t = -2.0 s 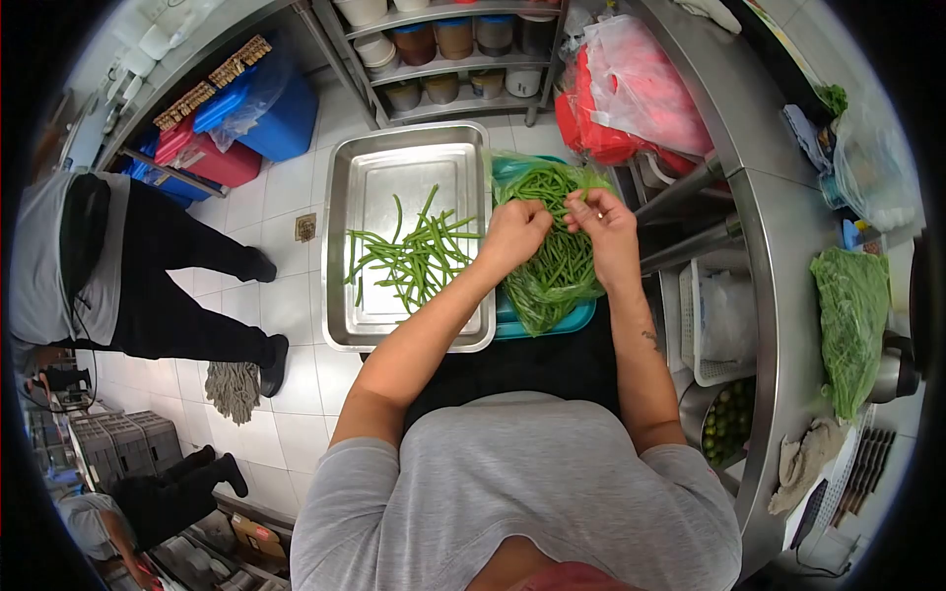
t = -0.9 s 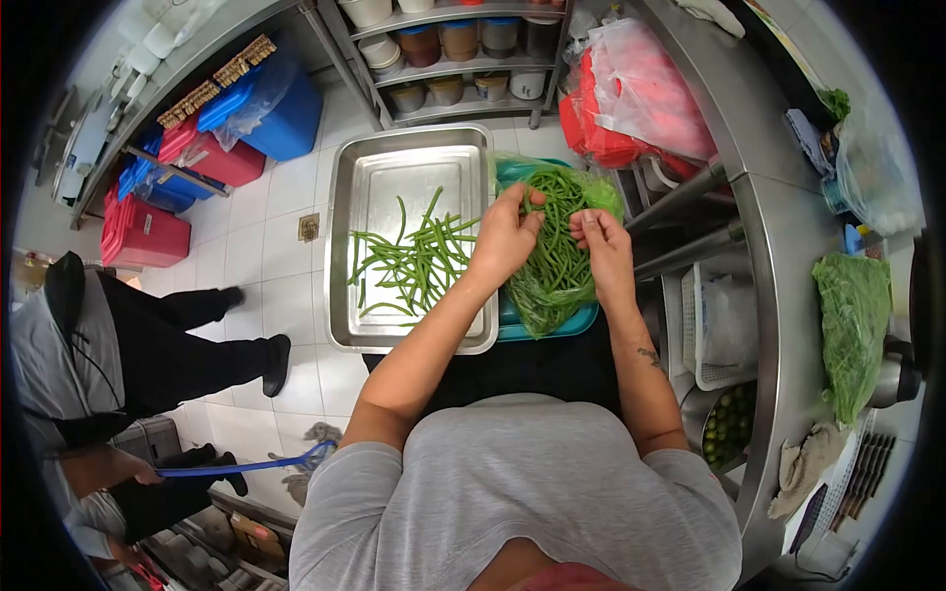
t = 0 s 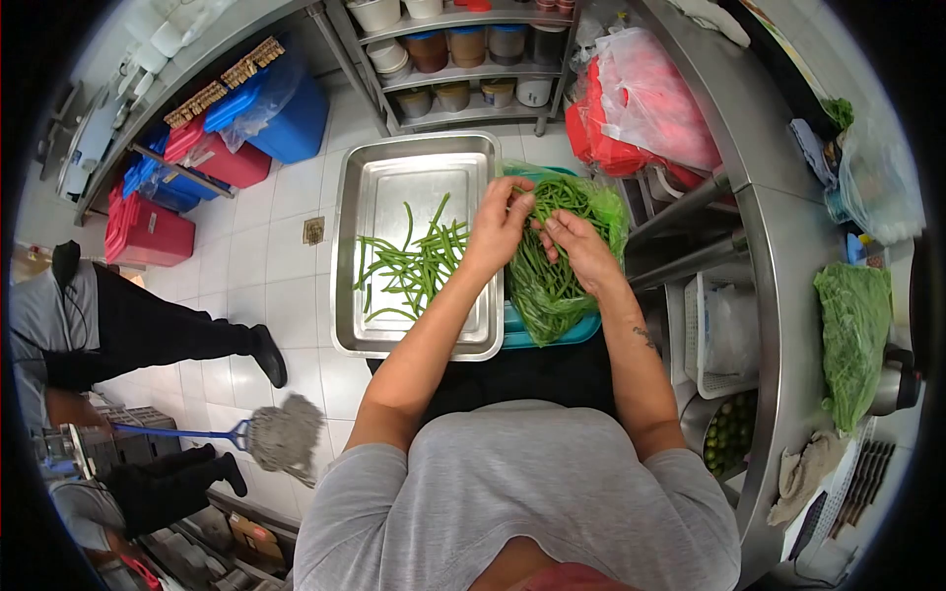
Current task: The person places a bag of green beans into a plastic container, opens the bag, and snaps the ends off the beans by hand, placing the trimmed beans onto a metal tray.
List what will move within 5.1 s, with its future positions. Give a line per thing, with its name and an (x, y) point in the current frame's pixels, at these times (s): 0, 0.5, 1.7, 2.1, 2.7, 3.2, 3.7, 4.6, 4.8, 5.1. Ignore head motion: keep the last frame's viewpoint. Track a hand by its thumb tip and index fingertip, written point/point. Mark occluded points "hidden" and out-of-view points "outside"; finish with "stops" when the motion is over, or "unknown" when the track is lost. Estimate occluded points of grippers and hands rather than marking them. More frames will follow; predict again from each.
small bunch of green beans: (544, 229) (553, 241) (568, 231) (574, 224) (600, 227) (608, 226) (589, 230) hidden hidden hidden
left hand: (531, 203)/(528, 188) (533, 213)/(533, 206) (544, 205)/(535, 211) (569, 231)/(562, 226) (583, 254)/(581, 265) (562, 235)/(557, 249) (570, 254)/(562, 257) (537, 248)/(552, 244) (544, 298)/(567, 287) (538, 303)/(565, 301)
right hand: (547, 222)/(537, 229) (548, 223)/(539, 229) (566, 226)/(566, 233) (570, 218)/(565, 224) (619, 188)/(601, 194) (634, 189)/(617, 203) (599, 202)/(587, 218) (562, 265)/(560, 257) (586, 317)/(585, 312) (581, 334)/(581, 332)

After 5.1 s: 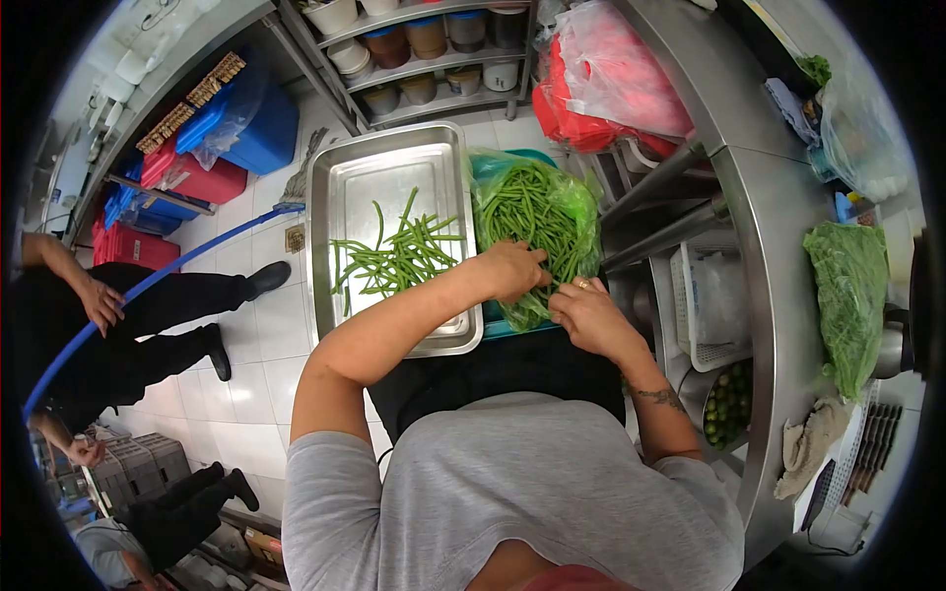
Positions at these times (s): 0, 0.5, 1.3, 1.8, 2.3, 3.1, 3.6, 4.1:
bunch of green beans: hidden hidden (553, 212) (541, 211) (539, 223) (536, 226) (538, 219) (538, 217)
left hand: (514, 289)/(543, 285) (508, 294)/(535, 280) (548, 244)/(548, 229) (530, 214)/(526, 209) (543, 194)/(545, 177) (534, 222)/(535, 208) (510, 185)/(519, 162) (514, 204)/(511, 194)
right hand: (561, 317)/(560, 315) (558, 326)/(552, 324) (548, 210)/(535, 205) (539, 206)/(526, 200) (525, 233)/(516, 237) (517, 237)/(514, 235) (528, 231)/(521, 226) (527, 224)/(524, 217)

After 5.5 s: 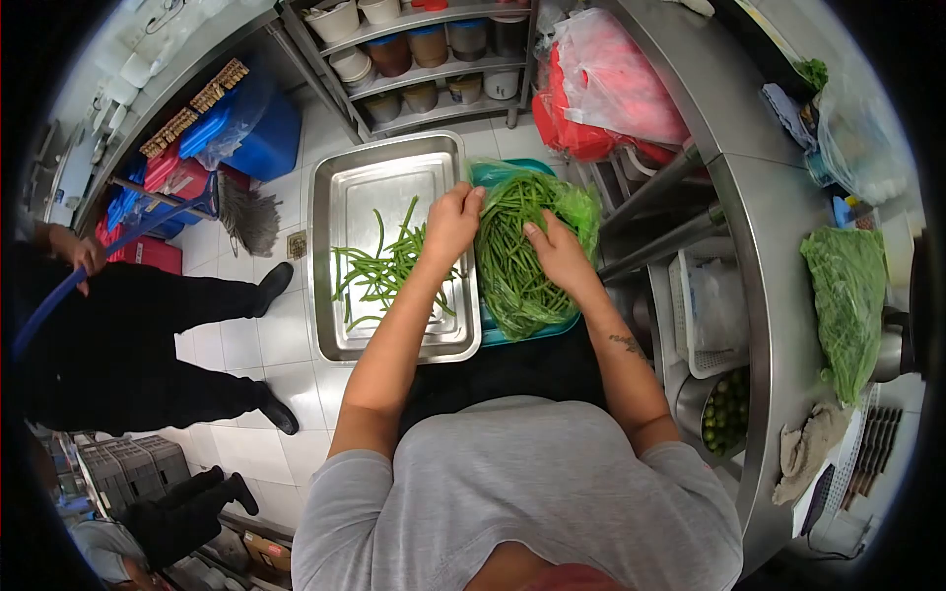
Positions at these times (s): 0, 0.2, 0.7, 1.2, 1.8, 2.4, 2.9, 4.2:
bunch of green beans: (537, 219) (537, 219) (534, 223) (533, 231) (530, 224) (566, 211) (568, 218) (559, 212)
left hand: (482, 195)/(473, 202) (505, 210)/(503, 209) (509, 203)/(506, 211) (522, 225)/(516, 229) (517, 208)/(510, 211) (548, 245)/(537, 247) (540, 235)/(547, 247) (545, 242)/(542, 236)
right hand: (528, 227)/(539, 218) (532, 221)/(542, 210) (524, 227)/(521, 217) (525, 240)/(528, 227) (520, 227)/(519, 224) (571, 187)/(554, 183) (587, 185)/(570, 184) (586, 185)/(566, 186)

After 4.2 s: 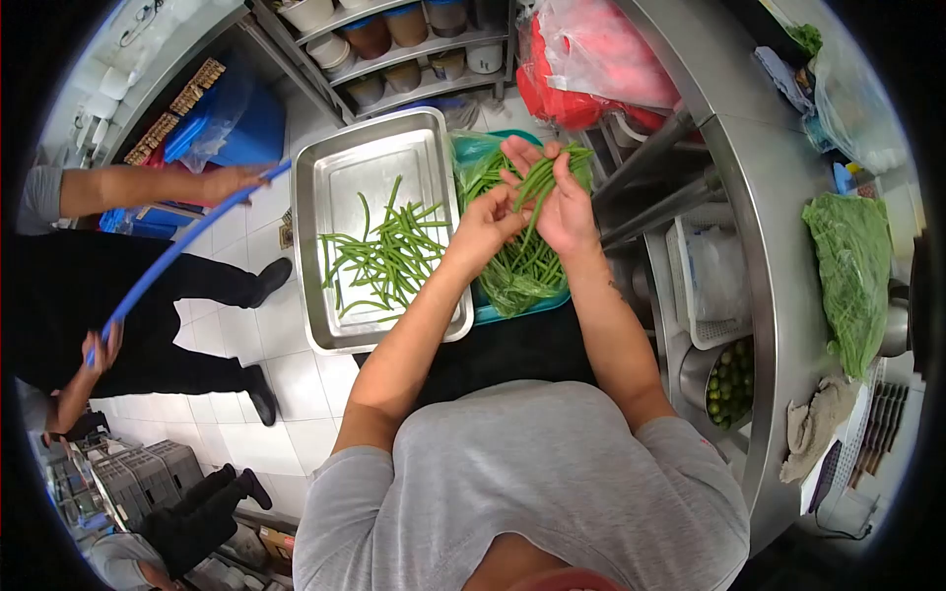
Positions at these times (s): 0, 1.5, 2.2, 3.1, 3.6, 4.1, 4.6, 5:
bunch of green beans: (541, 180) (563, 166) (417, 257) (392, 243) stops
left hand: (531, 213)/(528, 208) (528, 217)/(527, 233) (427, 155)/(421, 157) (516, 216)/(511, 197) (519, 206)/(518, 193) (511, 203)/(513, 189) (509, 218)/(514, 209) (496, 187)/(504, 182)
right hand: (570, 151)/(550, 153) (579, 144)/(561, 144) (430, 226)/(422, 225) (566, 218)/(566, 202) (516, 227)/(506, 217) (519, 228)/(525, 205) (526, 239)/(539, 224) (519, 236)/(516, 228)

